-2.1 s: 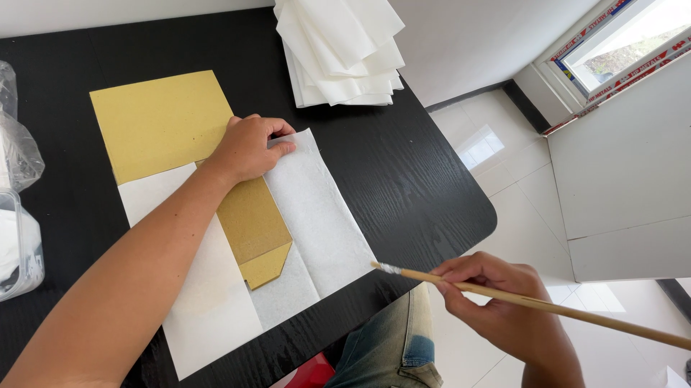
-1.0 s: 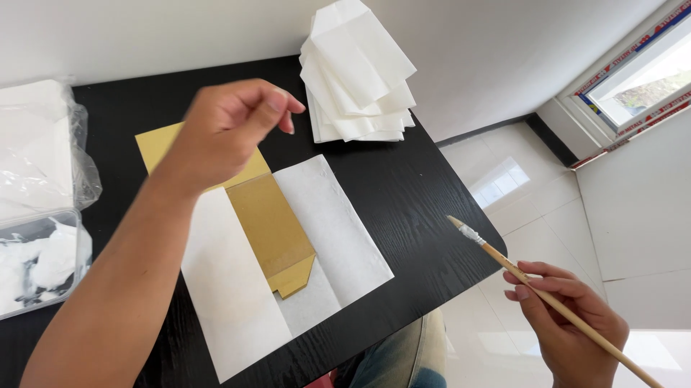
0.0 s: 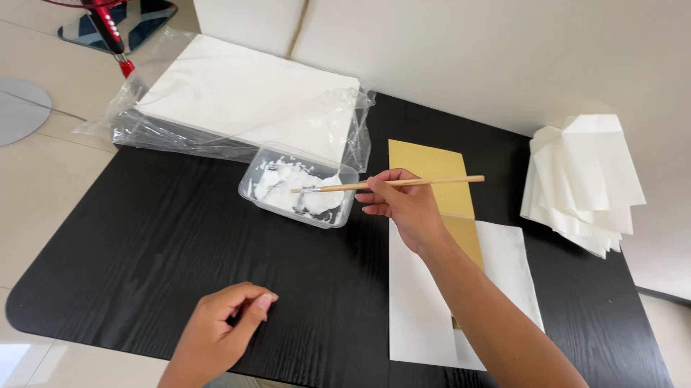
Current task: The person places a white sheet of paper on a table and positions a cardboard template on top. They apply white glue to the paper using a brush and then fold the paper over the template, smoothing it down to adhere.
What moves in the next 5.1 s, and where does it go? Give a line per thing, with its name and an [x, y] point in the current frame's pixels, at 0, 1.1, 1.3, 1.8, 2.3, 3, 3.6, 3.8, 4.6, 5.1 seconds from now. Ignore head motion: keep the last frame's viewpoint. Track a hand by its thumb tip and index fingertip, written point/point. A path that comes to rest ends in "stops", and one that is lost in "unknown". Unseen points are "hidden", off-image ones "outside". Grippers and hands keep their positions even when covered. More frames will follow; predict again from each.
wooden glue brush: [389, 184] [369, 174] stops
white paper sheet: [462, 291] [462, 291] [460, 291] [455, 293] [456, 288] [435, 284] stops
left hand: [267, 302]/[277, 305] [459, 289]/[448, 253] [456, 294]/[450, 238] [450, 299]/[440, 242] [425, 248]/[436, 222] [430, 246]/[427, 224] [440, 232]/[431, 226] [433, 219]/[427, 221] [433, 216]/[432, 216] [433, 208]/[435, 218]
right hand: [370, 181]/[375, 183] [504, 247]/[512, 220] [499, 243]/[511, 219] [528, 222]/[507, 230] [591, 223]/[503, 219] [547, 223]/[474, 225] [461, 285]/[463, 237] [458, 282]/[461, 234] [459, 285]/[461, 242] [459, 298]/[463, 241]

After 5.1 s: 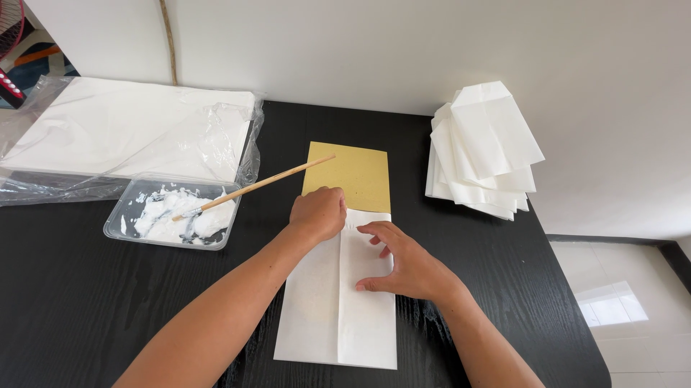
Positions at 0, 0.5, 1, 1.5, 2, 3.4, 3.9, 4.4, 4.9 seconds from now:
white paper sheet: [337, 286] [336, 285] [334, 285] [333, 278] [326, 278] stops
left hand: [336, 208]/[341, 217] [336, 207]/[337, 218] [331, 214]/[331, 214] [301, 320]/[309, 281] [319, 270]/[331, 245] [324, 275]/[334, 241] [321, 268]/[333, 232] [324, 277]/[336, 247] [325, 280]/[335, 246]
right hand: [355, 294]/[361, 235] [349, 302]/[360, 234] [333, 300]/[354, 234] [334, 291]/[349, 225] [322, 304]/[338, 240] outside/[325, 368] [338, 353]/[335, 298] [340, 238]/[332, 218] [344, 219]/[338, 195]

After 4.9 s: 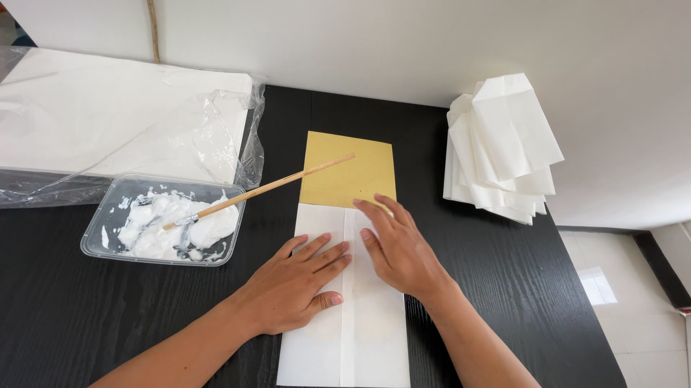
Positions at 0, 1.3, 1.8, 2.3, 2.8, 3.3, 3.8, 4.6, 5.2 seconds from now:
white paper sheet: [347, 291] [339, 280] [338, 277] [341, 271] [344, 265] [347, 262] [342, 262] [342, 271] [341, 270]
left hand: [341, 297]/[350, 257] [327, 275]/[328, 262] [322, 255]/[294, 273] [345, 301]/[336, 257] [318, 304]/[346, 269] [325, 273]/[337, 255] [318, 262]/[327, 243] [327, 272]/[324, 240] [320, 275]/[315, 266]
right hand: [365, 232]/[357, 203] outside/[343, 304] [355, 350]/[332, 303] [368, 314]/[350, 281] [371, 280]/[368, 246] [369, 291]/[369, 247] [374, 276]/[369, 267] [367, 272]/[365, 267] [371, 272]/[368, 257]

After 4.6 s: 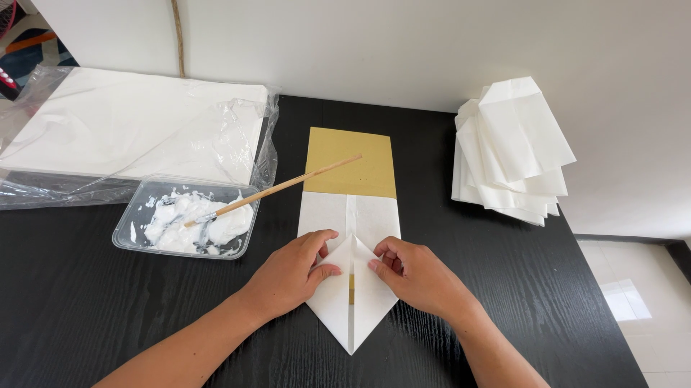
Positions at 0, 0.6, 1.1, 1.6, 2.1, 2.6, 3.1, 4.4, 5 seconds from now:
left hand: [336, 267]/[334, 237] [330, 270]/[325, 263] [318, 270]/[345, 251] [338, 247]/[343, 222] [346, 235]/[352, 236] [354, 239]/[354, 236] [356, 236]/[358, 239] [340, 253]/[335, 250] [336, 258]/[346, 248]
right hand: [375, 266]/[373, 262] [379, 267]/[376, 254] [361, 250]/[366, 231] [356, 247]/[357, 243] [355, 243]/[360, 240] [354, 238]/[353, 243] [369, 244]/[361, 251] [383, 261]/[389, 253] [366, 258]/[364, 241]

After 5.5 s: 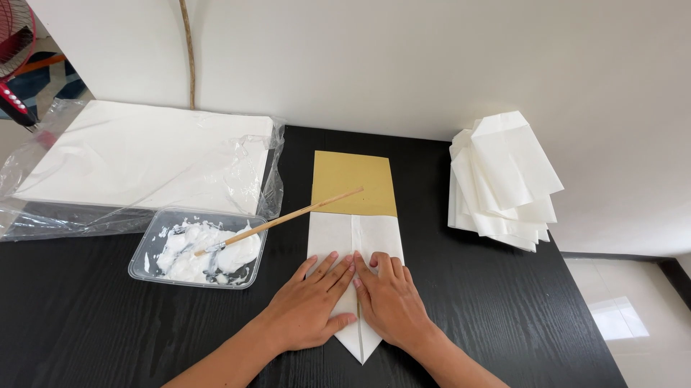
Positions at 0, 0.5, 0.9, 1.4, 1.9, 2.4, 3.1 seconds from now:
left hand: [357, 316]/[354, 267] [368, 358]/[356, 265] [375, 365]/[355, 265] [365, 315]/[355, 266] [342, 284]/[333, 255] [338, 282]/[339, 275] [344, 285]/[347, 282]
right hand: [358, 280]/[355, 255] [359, 280]/[359, 253] [360, 278]/[358, 253] [370, 285]/[368, 257] [375, 284]/[381, 267] [375, 286]/[382, 276] [373, 286]/[375, 289]

